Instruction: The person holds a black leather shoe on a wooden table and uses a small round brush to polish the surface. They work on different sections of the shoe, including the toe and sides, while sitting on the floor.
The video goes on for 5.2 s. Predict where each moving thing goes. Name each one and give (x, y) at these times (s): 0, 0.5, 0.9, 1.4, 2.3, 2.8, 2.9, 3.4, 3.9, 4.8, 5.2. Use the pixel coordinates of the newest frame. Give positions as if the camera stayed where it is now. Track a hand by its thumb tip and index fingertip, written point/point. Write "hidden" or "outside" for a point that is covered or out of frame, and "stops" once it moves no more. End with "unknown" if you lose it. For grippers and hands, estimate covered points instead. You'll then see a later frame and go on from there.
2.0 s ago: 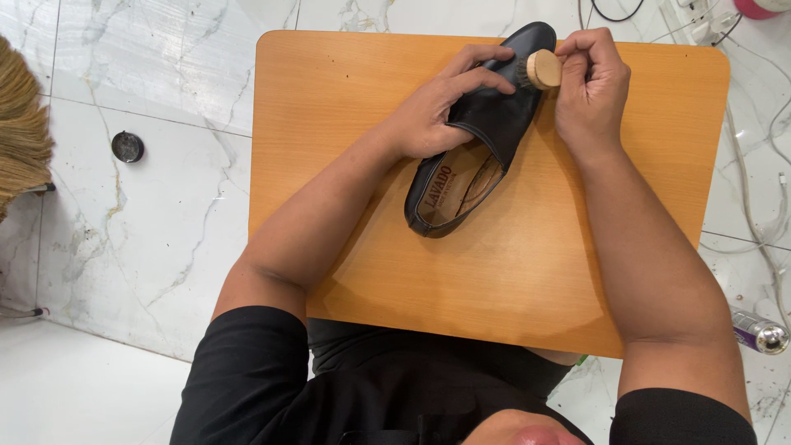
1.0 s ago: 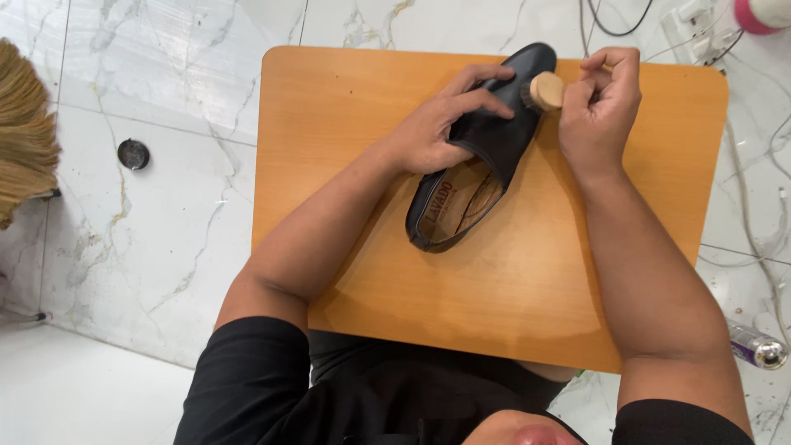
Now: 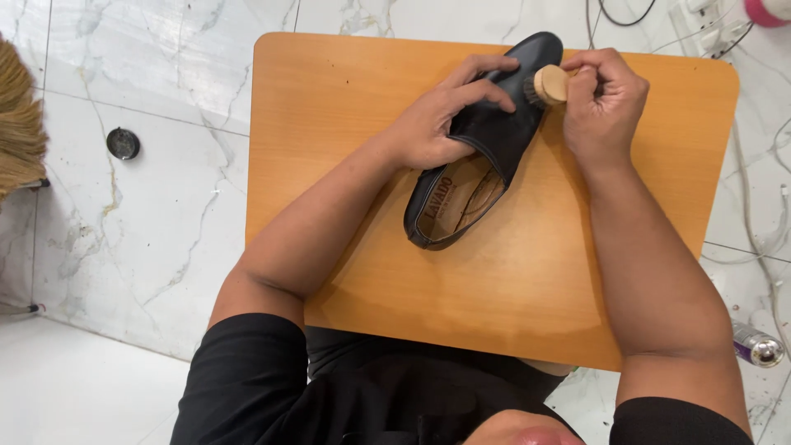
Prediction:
black leather shoe: (483, 141) (482, 142) (483, 139) (484, 139) (485, 138) (482, 138) (484, 136) (419, 226) (432, 183) (485, 151) (483, 153)
small round wooden brush: (550, 85) (550, 96) (550, 89) (548, 89) (547, 89) (521, 123) (523, 130) (465, 204) (466, 166) (565, 91) (559, 90)
left hand: (478, 140)/(507, 115) (480, 141)/(507, 117) (481, 141)/(506, 117) (484, 139)/(506, 116) (478, 143)/(525, 89) (479, 144)/(513, 81) (476, 143)/(514, 77) (415, 223)/(444, 187) (424, 193)/(453, 155) (471, 163)/(498, 141) (496, 191)/(489, 143)
right hand: (583, 71)/(564, 73) (595, 69)/(563, 45) (585, 63)/(559, 61) (585, 56)/(579, 47) (574, 58)/(579, 56) (541, 94)/(560, 113) (542, 100)/(566, 121) (478, 185)/(487, 203) (486, 142)/(496, 161) (615, 63)/(595, 97) (605, 60)/(592, 100)

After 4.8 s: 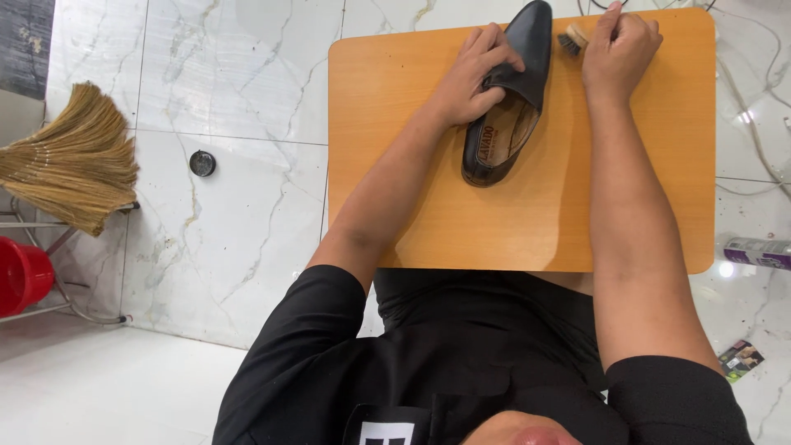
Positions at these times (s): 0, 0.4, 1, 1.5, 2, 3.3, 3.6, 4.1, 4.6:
small round wooden brush: (573, 40) (568, 38) (566, 32) (568, 29) (585, 32) outside outside (610, 17) (600, 26)
left hand: (497, 95)/(517, 71) (520, 110)/(510, 77) (510, 80)/(487, 92) (492, 102)/(496, 81) (492, 354)/(436, 361) (386, 110)/(383, 125) (413, 61)/(411, 91) (373, 53)/(375, 96) (370, 51)/(372, 93)
right hand: (613, 4)/(601, 41) (603, 2)/(599, 41) (578, 16)/(577, 16) (555, 36)/(564, 15) (572, 35)/(585, 17) (611, 10)/outside (616, 16)/outside (612, 24)/(618, 23) (602, 35)/(607, 36)

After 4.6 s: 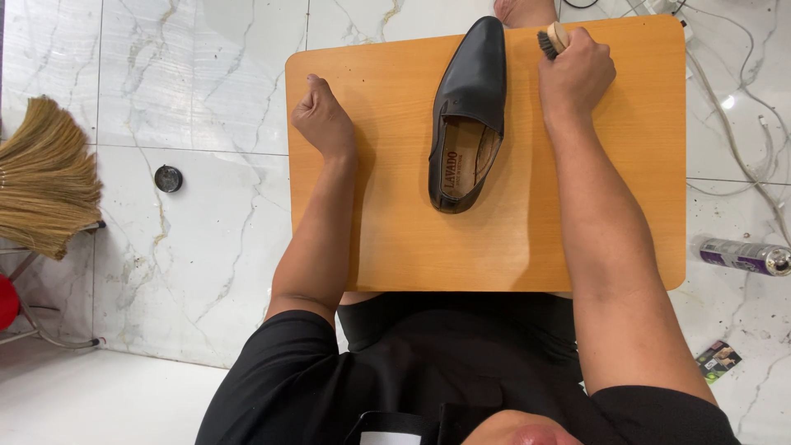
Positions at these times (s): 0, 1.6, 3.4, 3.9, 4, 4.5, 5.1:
black leather shoe: (468, 116) (468, 116) (468, 116) (468, 116) (468, 116) (473, 153) (476, 155)
small round wooden brush: (552, 41) (580, 40) (620, 64) (669, 60) (657, 59) (541, 61) (523, 67)
left hand: (313, 77)/(318, 120) (280, 77)/(303, 100) outside outside/(508, 4) (503, 8)/(510, 18) (500, 72)/(492, 62) (511, 79)/(502, 74)
right hand: (556, 50)/(560, 51) (566, 25)/(571, 51) (621, 43)/(606, 48) (652, 45)/(628, 69) (638, 46)/(618, 71) (535, 69)/(553, 70) (525, 78)/(543, 75)

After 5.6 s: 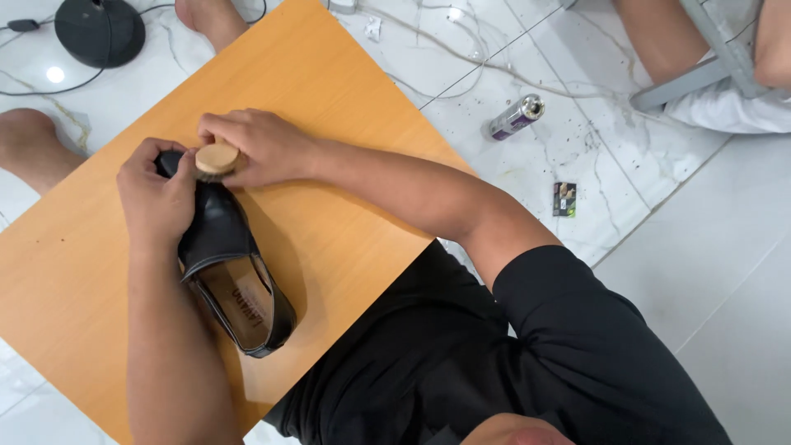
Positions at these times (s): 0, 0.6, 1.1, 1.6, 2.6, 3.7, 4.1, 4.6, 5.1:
black leather shoe: (225, 256) (226, 259) (226, 261) (226, 264) (226, 264) (225, 272) (221, 269) (216, 275) (222, 277)
small round wooden brush: (216, 161) (221, 191) (236, 221) (226, 193) (225, 200) (236, 247) (238, 229) (225, 203) (228, 204)
left hand: (191, 159)/(185, 159) (190, 159)/(185, 164) (187, 162)/(182, 166) (188, 163)/(184, 167) (188, 162)/(184, 169) (188, 165)/(184, 175) (187, 162)/(182, 172) (182, 166)/(181, 178) (183, 168)/(181, 179)
right hand: (220, 179)/(214, 146) (202, 191)/(240, 184) (213, 221)/(237, 195) (207, 199)/(234, 180) (202, 205)/(238, 184) (207, 228)/(247, 215) (212, 216)/(251, 204) (205, 195)/(235, 183) (209, 193)/(234, 182)

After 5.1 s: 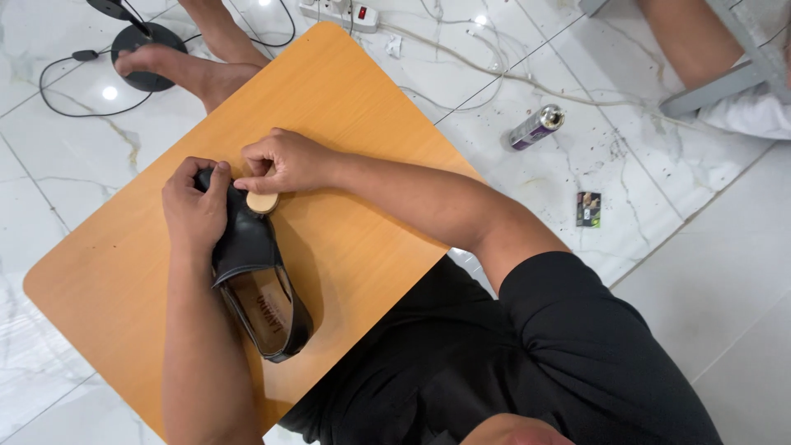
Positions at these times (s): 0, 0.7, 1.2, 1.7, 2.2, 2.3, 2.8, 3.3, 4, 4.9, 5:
black leather shoe: (252, 267) (255, 266) (252, 261) (247, 258) (241, 254) (239, 253) (242, 250) (240, 249) (242, 249) stops
small round wooden brush: (261, 200) (262, 199) (259, 231) (239, 212) (243, 200) (243, 202) (243, 195) (251, 212) (238, 202) (253, 211) (244, 195)
left hand: (222, 165)/(220, 175) (223, 164)/(222, 173) (221, 170)/(218, 170) (209, 174)/(207, 180) (196, 168)/(196, 178) (195, 169)/(195, 178) (197, 166)/(197, 176) (200, 162)/(195, 175) stops
right hand: (244, 190)/(267, 180) (245, 189)/(268, 181) (239, 218)/(260, 204) (222, 197)/(246, 197) (222, 183)/(245, 182) (222, 187)/(245, 184) (227, 181)/(248, 179) (228, 195)/(247, 191) (220, 190)/(243, 190) (233, 196)/(248, 193) (225, 184)/(245, 181)

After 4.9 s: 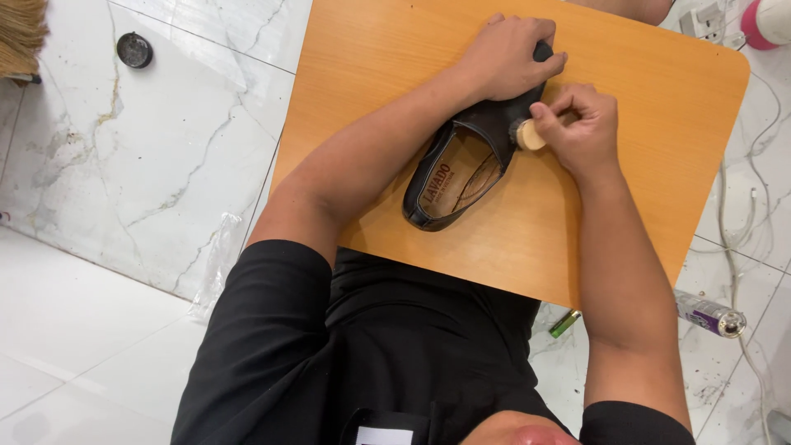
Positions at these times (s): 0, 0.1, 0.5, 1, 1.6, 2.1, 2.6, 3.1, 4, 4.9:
small round wooden brush: (530, 135) (543, 118) (539, 118) (528, 130) (525, 137) (540, 119) (538, 121) (535, 124) (538, 126) (535, 133)
right hand: (536, 109)/(552, 122) (546, 96)/(562, 113) (543, 96)/(559, 114) (534, 105)/(551, 121) (532, 108)/(549, 123) (544, 94)/(559, 113) (547, 93)/(561, 112) (538, 104)/(554, 121) stops

